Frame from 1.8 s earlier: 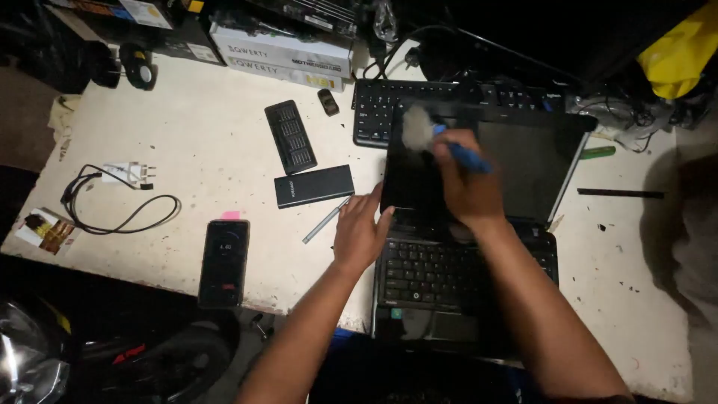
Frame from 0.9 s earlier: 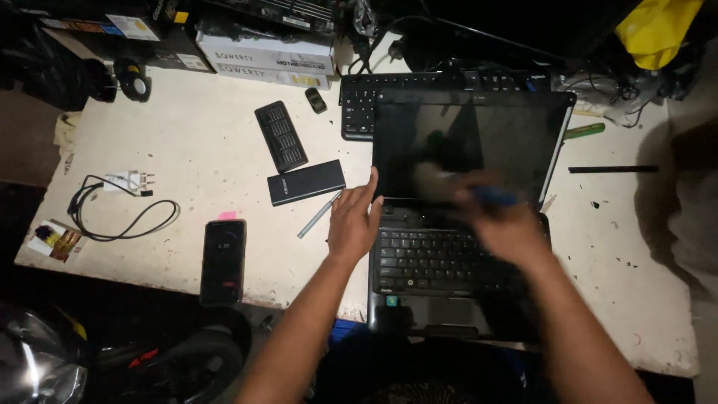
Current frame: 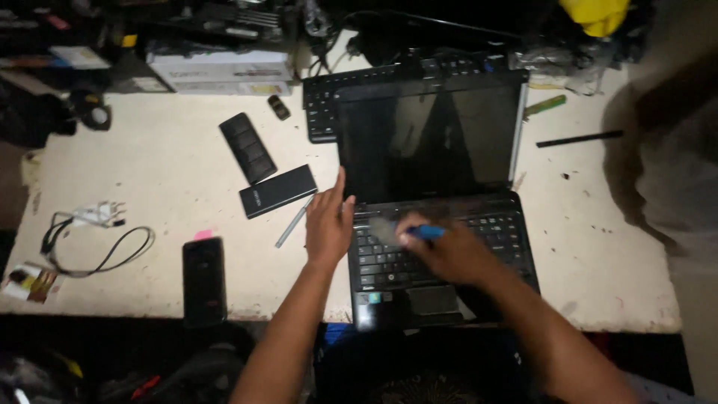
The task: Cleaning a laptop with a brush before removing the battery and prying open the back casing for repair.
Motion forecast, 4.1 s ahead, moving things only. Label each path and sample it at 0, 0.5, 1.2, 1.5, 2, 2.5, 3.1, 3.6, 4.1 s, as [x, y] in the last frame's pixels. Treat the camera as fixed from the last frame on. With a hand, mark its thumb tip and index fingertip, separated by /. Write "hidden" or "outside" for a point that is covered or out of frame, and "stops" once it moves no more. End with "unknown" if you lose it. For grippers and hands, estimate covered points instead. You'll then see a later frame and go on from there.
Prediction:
blue-handled paintbrush: [409, 231] [563, 219] [566, 222] [524, 196] [512, 179] [555, 166] [556, 171] [553, 178] [594, 175]
small black plastic fragment: hidden hidden hidden hidden hidden hidden [533, 191] [543, 155] [543, 155]
right hand: [403, 240]/[400, 234] [552, 212]/[543, 223] [559, 225]/[555, 227] [517, 201]/[515, 187] [509, 195]/[510, 194] [546, 177]/[547, 171] [551, 180]/[548, 172] [549, 186]/[546, 168] [579, 158]/[564, 171]

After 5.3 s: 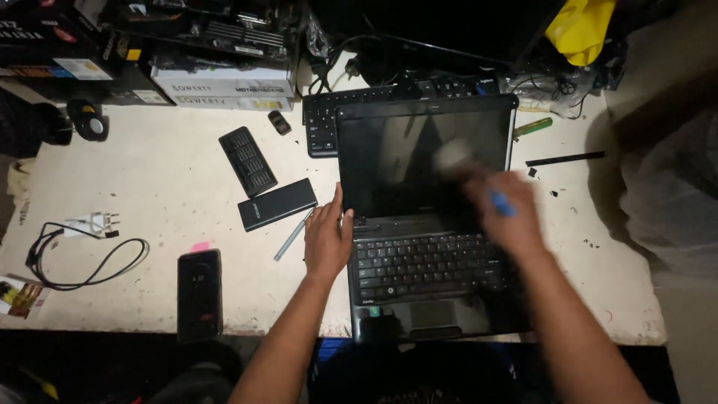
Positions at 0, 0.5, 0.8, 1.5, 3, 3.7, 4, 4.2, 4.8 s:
black Toshiba laptop: [430, 220] [430, 219] [431, 220] [433, 215] [432, 218] [435, 222] [454, 235] [462, 257] [461, 276]
blue-handled paintbrush: [480, 183] [387, 213] [503, 184] [404, 215] [565, 249] [553, 248] [555, 247] [558, 246] [562, 249]
left hand: [349, 214]/[337, 185] [348, 213]/[336, 184] [350, 214]/[337, 185] [347, 213]/[336, 184] [364, 107]/[346, 90] [359, 108]/[364, 108] [369, 140]/[372, 134] [377, 198]/[375, 191] [392, 340]/[392, 334]
right hand: [471, 190]/[475, 184] [375, 218]/[370, 200] [490, 183]/[497, 190] [398, 225]/[389, 212] [564, 258]/[569, 231] [547, 260]/[547, 231] [550, 255]/[555, 225] [557, 256]/[562, 227] [560, 261]/[564, 232]

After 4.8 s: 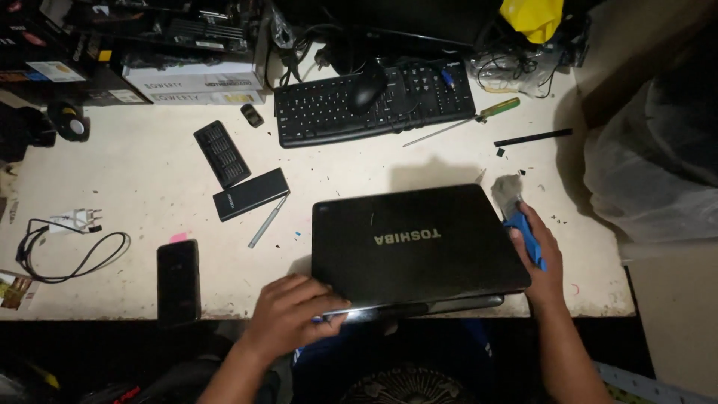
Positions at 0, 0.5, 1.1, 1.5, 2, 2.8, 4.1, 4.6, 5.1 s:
black Toshiba laptop: [413, 247] [408, 251] [411, 250] [411, 252] [407, 253] [430, 271] [389, 225] [402, 226] [402, 223]
blue-handled paintbrush: [518, 220] [517, 221] [363, 257] [507, 183] [523, 277] [571, 269] [468, 198] [468, 205] [476, 200]
left hand: [347, 310]/[346, 304] [350, 324]/[357, 313] [361, 317]/[366, 295] [350, 323]/[355, 295] [337, 328]/[343, 292] [313, 305]/[308, 273] [319, 201]/[309, 194] [350, 275]/[252, 170] [143, 248]/[178, 221]
right hand: [515, 231]/[522, 204] [514, 233]/[521, 205] [353, 278]/[347, 263] [501, 185]/[506, 209] [530, 291]/[508, 247] [519, 274]/[523, 240] [448, 196]/[466, 197] [450, 201]/[468, 196] [456, 198]/[477, 190]

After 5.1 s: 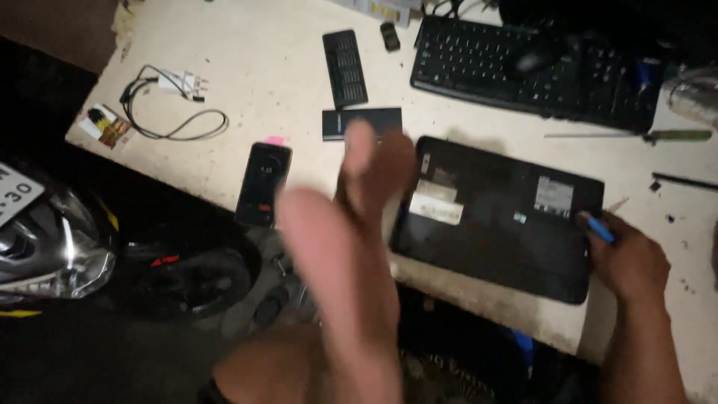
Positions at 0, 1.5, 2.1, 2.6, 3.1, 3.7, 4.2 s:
blue-handled paintbrush: [600, 229] [523, 170] [488, 208] [640, 250] [452, 244] [553, 234] [538, 212]
left hand: [339, 162]/[372, 143] [434, 246]/[412, 185] [434, 249]/[410, 186] [439, 254]/[423, 189] [437, 255]/[427, 191] [438, 252]/[424, 188] [438, 254]/[404, 180]
right hand: [580, 219]/[601, 218] [515, 165]/[513, 156] [482, 231]/[504, 233] [628, 268]/[640, 274] [437, 241]/[426, 230] [543, 244]/[555, 234] [525, 240]/[542, 235]

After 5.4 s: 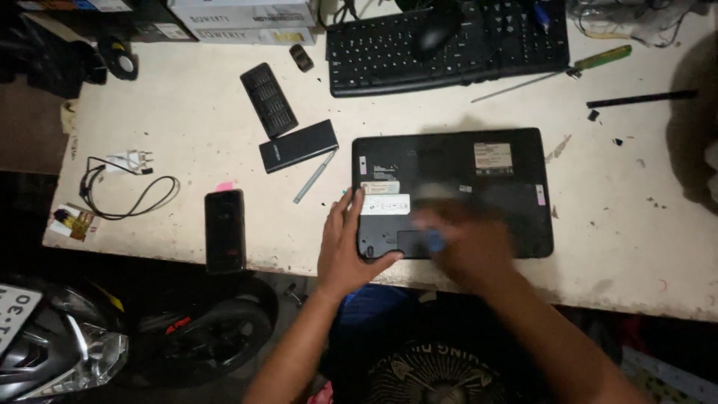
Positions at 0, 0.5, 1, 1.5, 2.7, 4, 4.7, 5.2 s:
black Toshiba laptop: [452, 195] [448, 196] [442, 192] [433, 192] [439, 199] [448, 202] stops
blue-handled paintbrush: [432, 224] [449, 170] [352, 187] [348, 176] [534, 222] [574, 268] [583, 242] [583, 242]
left hand: [402, 257]/[356, 190] [401, 260]/[350, 192] [399, 260]/[343, 192] [397, 256]/[347, 192] [400, 265]/[389, 225] [402, 258]/[397, 242] stops
right hand: [426, 241]/[418, 219] [443, 189]/[456, 171] [363, 197]/[369, 195] [368, 181]/[394, 183] [545, 228]/[534, 202] [525, 299]/[554, 227] [509, 255]/[526, 235] [474, 260]/[482, 227]

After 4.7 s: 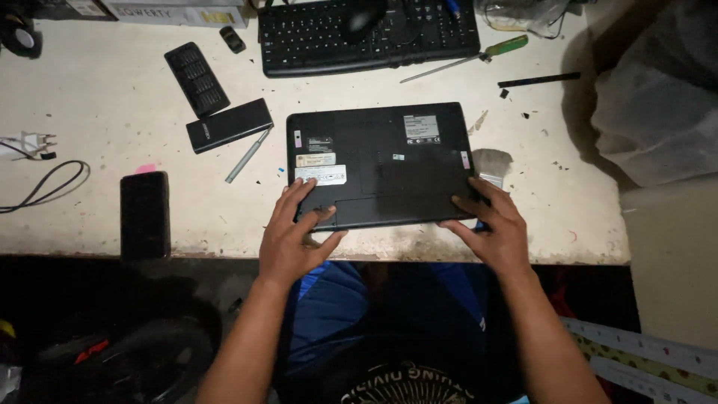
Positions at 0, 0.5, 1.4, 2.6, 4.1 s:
black laptop battery: [395, 209] [395, 209] [401, 209] [410, 208] [412, 226]
left hand: [343, 231]/[336, 210] [341, 229]/[334, 210] [343, 234]/[335, 210] [403, 229]/[386, 195] [390, 248]/[382, 215]
right hand: [442, 222]/[454, 199] [411, 232]/[415, 197] [370, 239]/[364, 224] [439, 219]/[457, 200] [431, 245]/[431, 212]

